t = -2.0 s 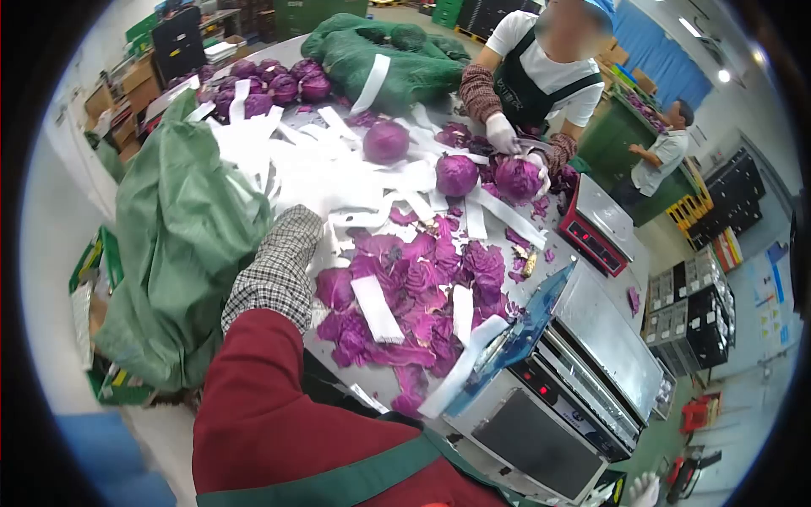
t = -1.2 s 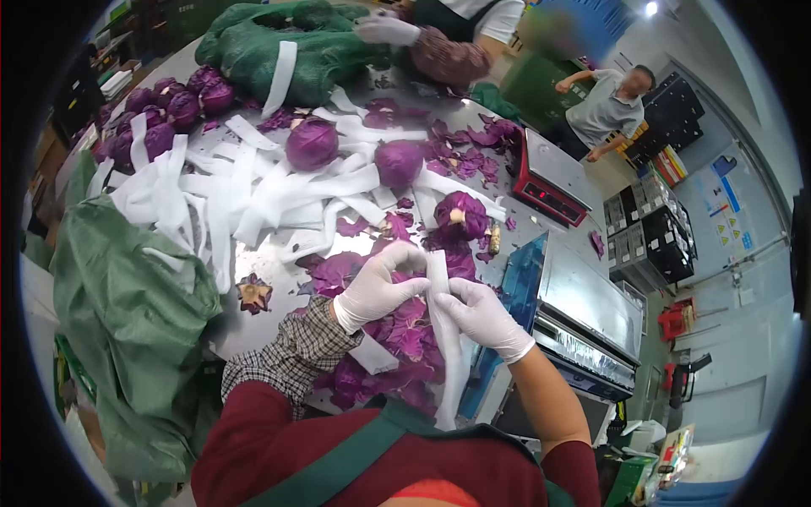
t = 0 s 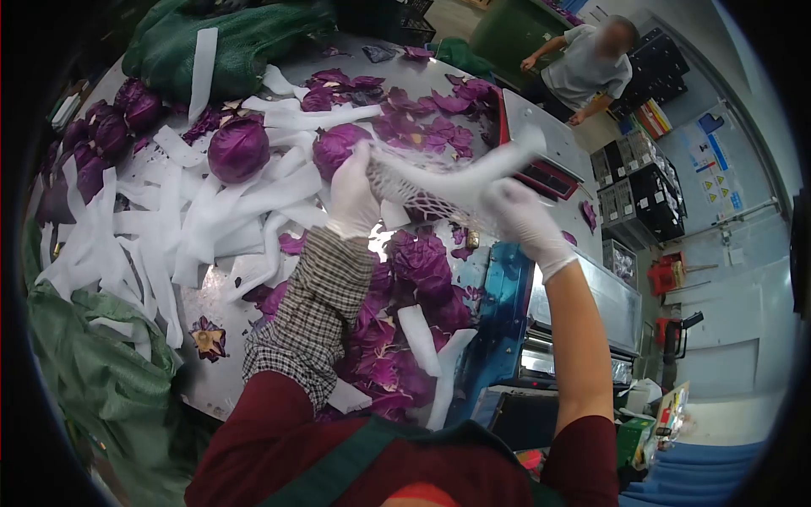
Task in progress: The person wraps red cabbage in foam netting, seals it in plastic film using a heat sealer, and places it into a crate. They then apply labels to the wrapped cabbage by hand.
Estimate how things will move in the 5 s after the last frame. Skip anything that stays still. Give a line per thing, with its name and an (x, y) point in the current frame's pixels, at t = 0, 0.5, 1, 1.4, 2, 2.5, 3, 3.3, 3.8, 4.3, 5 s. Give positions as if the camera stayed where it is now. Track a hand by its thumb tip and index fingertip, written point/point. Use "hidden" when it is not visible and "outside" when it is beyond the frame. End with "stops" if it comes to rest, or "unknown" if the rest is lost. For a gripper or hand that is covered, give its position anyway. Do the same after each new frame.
red cabbage: (428, 203) (428, 203) (439, 219) (513, 450) (650, 443) (635, 335) (619, 311) (619, 311) (619, 311) (609, 412) (579, 453)
white foam net sleeve: (444, 184) (434, 192) (421, 215) (458, 361) (588, 342) (604, 303) (628, 315) (622, 308) (622, 308) (612, 414) (580, 455)
clear plastic film sheet: hidden hidden hidden hidden hidden hidden hidden (607, 375) (664, 338) (633, 420) (595, 459)
left hand: (375, 150)/(399, 152) (383, 174)/(401, 180) (384, 195)/(395, 205) (454, 370)/(456, 348) (617, 380)/(628, 346) (627, 285)/(621, 292) (616, 308)/(603, 304) (568, 356)/(545, 356) (638, 325)/(649, 292) (628, 419)/(610, 401) (550, 449)/(544, 455)
right hand: (489, 196)/(483, 201) (485, 161)/(479, 181) (463, 202)/(459, 218) (586, 325)/(547, 342) (649, 415)/(641, 420) (653, 308)/(636, 302) (672, 328)/(657, 321) (628, 372)/(629, 373) (679, 326)/(682, 309) (642, 414)/(624, 403) (626, 440)/(618, 447)

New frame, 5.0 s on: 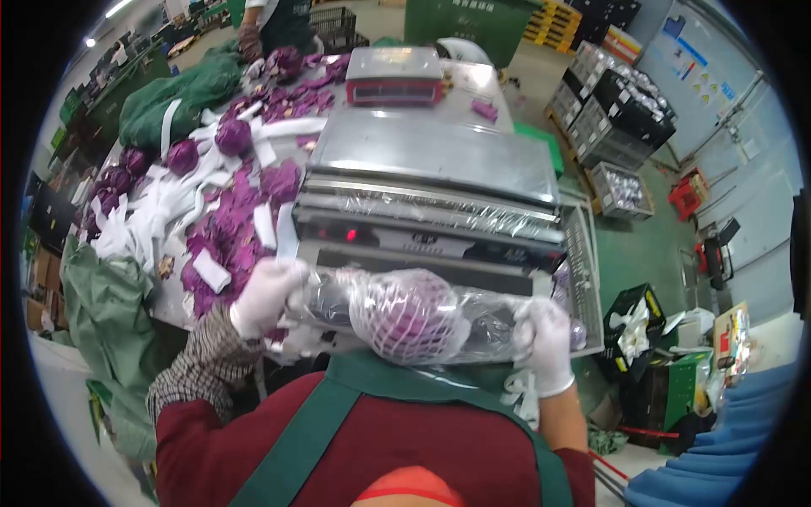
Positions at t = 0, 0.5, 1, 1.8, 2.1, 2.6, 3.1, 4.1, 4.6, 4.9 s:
red cabbage: (409, 317) (403, 354) (458, 378) (586, 296) (584, 294) (579, 302) hidden hidden hidden hidden
white foam net sleeve: (407, 317) (403, 354) (460, 378) (586, 296) (584, 294) (579, 302) hidden hidden hidden hidden
white foam net sleeve: hidden hidden hidden hidden hidden hidden hidden (187, 166) (188, 186) (194, 189)
clear plastic film sheet: (412, 314) (405, 356) (467, 379) (587, 295) (585, 294) (579, 302) hidden hidden hidden hidden
left hand: (306, 272)/(312, 290) (402, 344)/(405, 348) (476, 334)/(502, 347) (546, 325)/(530, 329) (535, 320)/(519, 323) (375, 292)/(374, 288) (180, 224)/(179, 221) (179, 162)/(177, 151) (190, 154)/(192, 152) (183, 154)/(186, 152)
right hand: (532, 307)/(521, 324) (417, 364)/(412, 354) (534, 390)/(530, 350) (580, 295)/(597, 293) (575, 297)/(593, 293) (602, 272)/(597, 274) (622, 254)/(616, 258) (182, 173)/(193, 164) (188, 139)/(189, 136) (208, 143)/(210, 146)

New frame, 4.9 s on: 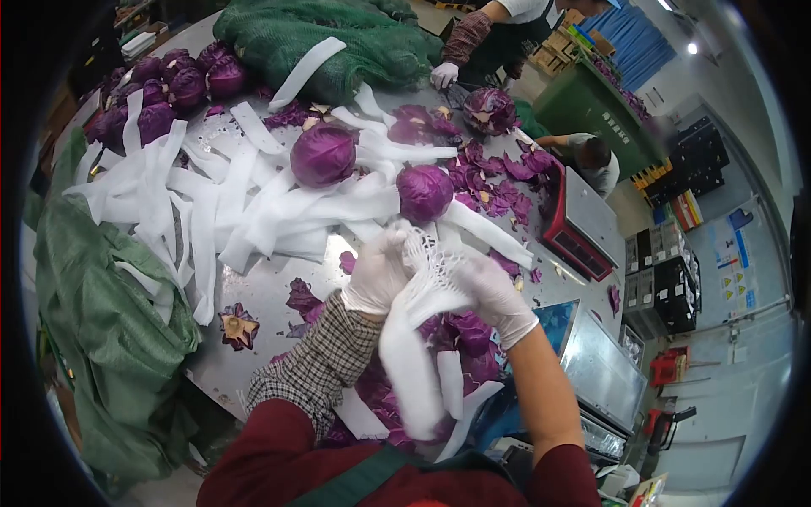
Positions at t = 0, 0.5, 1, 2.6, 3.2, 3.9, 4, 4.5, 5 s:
red cabbage: (424, 193) (424, 193) (424, 193) (602, 472) (640, 441) (622, 381) (624, 385) (613, 381) (623, 391)
white foam net sleeve: (409, 330) (438, 205) (426, 195) (619, 482) (646, 450) (631, 387) (631, 392) (619, 388) (629, 398)
left hand: (404, 238)/(410, 236) (387, 164)/(409, 167) (383, 186)/(391, 201) (598, 495)/(623, 457) (662, 436)/(661, 429) (632, 354)/(622, 352) (633, 354)/(623, 355) (642, 367)/(629, 372) (627, 411)/(641, 372)
right hand: (460, 256)/(448, 251) (473, 220)/(471, 222) (455, 152)/(451, 173) (639, 462)/(640, 466) (675, 433)/(672, 420) (672, 379)/(665, 377) (669, 390)/(658, 392) (628, 373)/(626, 370) (623, 412)/(626, 400)

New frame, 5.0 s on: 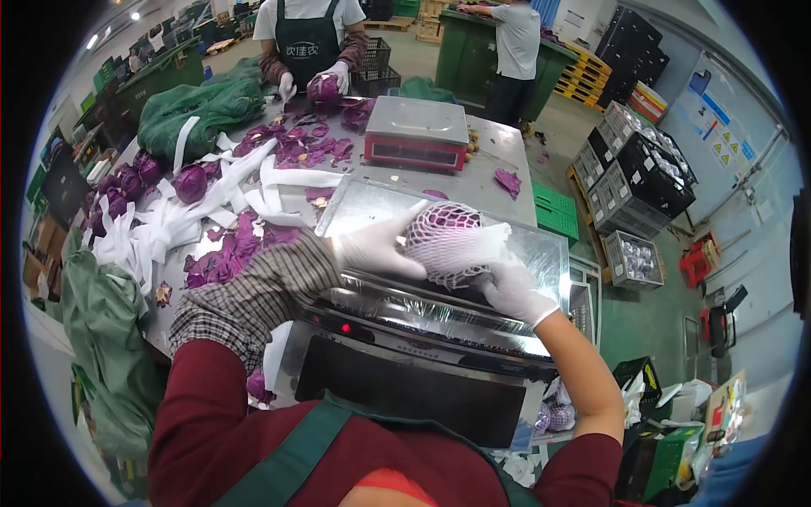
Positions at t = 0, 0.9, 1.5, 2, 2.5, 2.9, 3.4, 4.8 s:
red cabbage: (447, 242) (475, 220) (495, 232) (493, 260) (464, 255) (474, 249) (476, 243) (479, 231)
white foam net sleeve: (451, 245) (479, 208) (502, 230) (494, 260) (465, 250) (475, 245) (478, 240) (480, 232)
left hand: (421, 253)/(426, 198) (473, 248)/(450, 176) (487, 270)/(498, 195) (466, 269)/(508, 271) (414, 285)/(464, 245) (435, 281)/(469, 234) (439, 274)/(469, 231) (460, 256)/(460, 184)
right hand: (483, 275)/(480, 258) (496, 247)/(493, 242) (468, 287)/(460, 264) (509, 227)/(519, 206) (478, 240)/(501, 201) (499, 245)/(511, 215) (512, 247)/(525, 222) (501, 258)/(517, 215)

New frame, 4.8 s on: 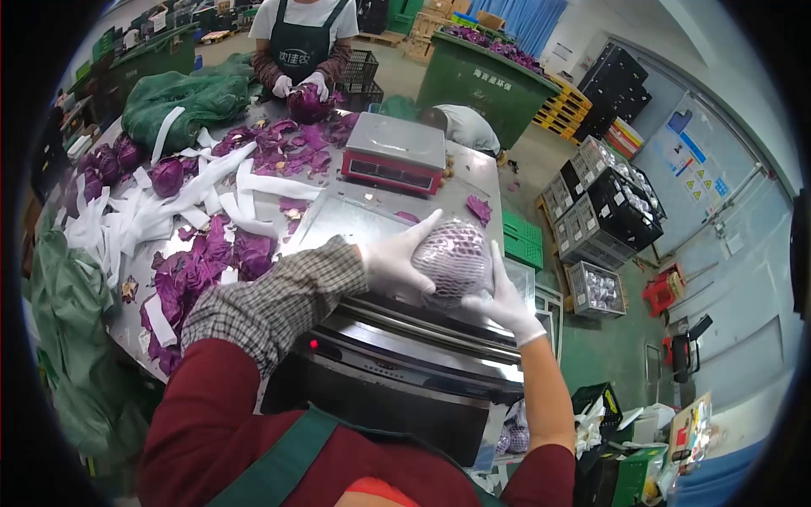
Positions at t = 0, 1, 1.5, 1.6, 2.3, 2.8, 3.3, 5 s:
red cabbage: (452, 260) (375, 443) (338, 486) (332, 484) (332, 498) outside (541, 484) hidden
white foam net sleeve: (452, 260) (373, 445) (338, 488) (332, 486) (332, 498) outside (541, 484) hidden
clear plastic film sheet: (452, 264) (377, 427) (336, 484) (330, 483) (332, 498) outside (541, 484) hidden
left hand: (432, 282)/(437, 212) (306, 440)/(316, 434) (256, 424)/(258, 436) (250, 420)/(253, 434) (333, 503)/(353, 486) outside (551, 451)/(545, 457) unknown
right hand: (471, 286)/(489, 245) (431, 481)/(429, 475) (466, 480)/(450, 495) (456, 485)/(444, 500) (345, 475)/(348, 466) (351, 497)/(340, 482) (564, 498)/(554, 458) unknown

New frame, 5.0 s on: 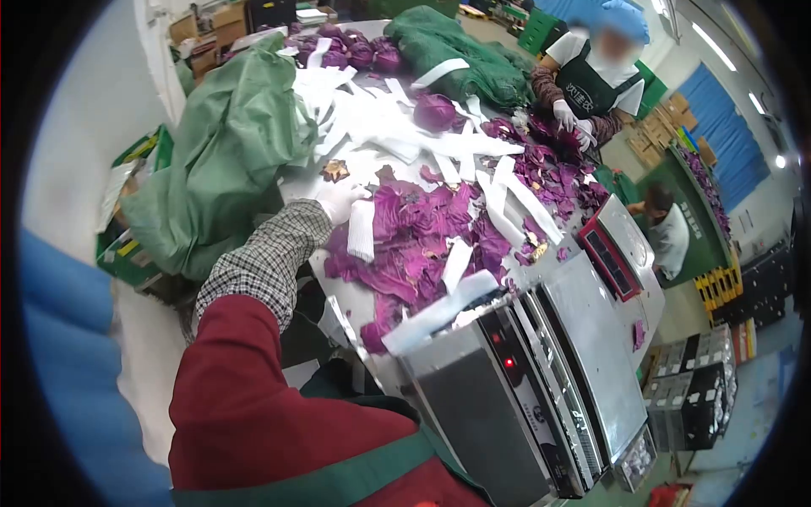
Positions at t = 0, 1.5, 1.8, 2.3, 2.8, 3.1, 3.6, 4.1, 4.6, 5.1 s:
red cabbage: (433, 113) (433, 113) (433, 113) (433, 113) (433, 113) (433, 113) (434, 119) (432, 110) (393, 139) (494, 240)
white foam net sleeve: hidden (423, 103) (435, 142) (451, 139) (441, 104) (442, 95) (436, 124) (450, 114) (404, 139) (505, 244)

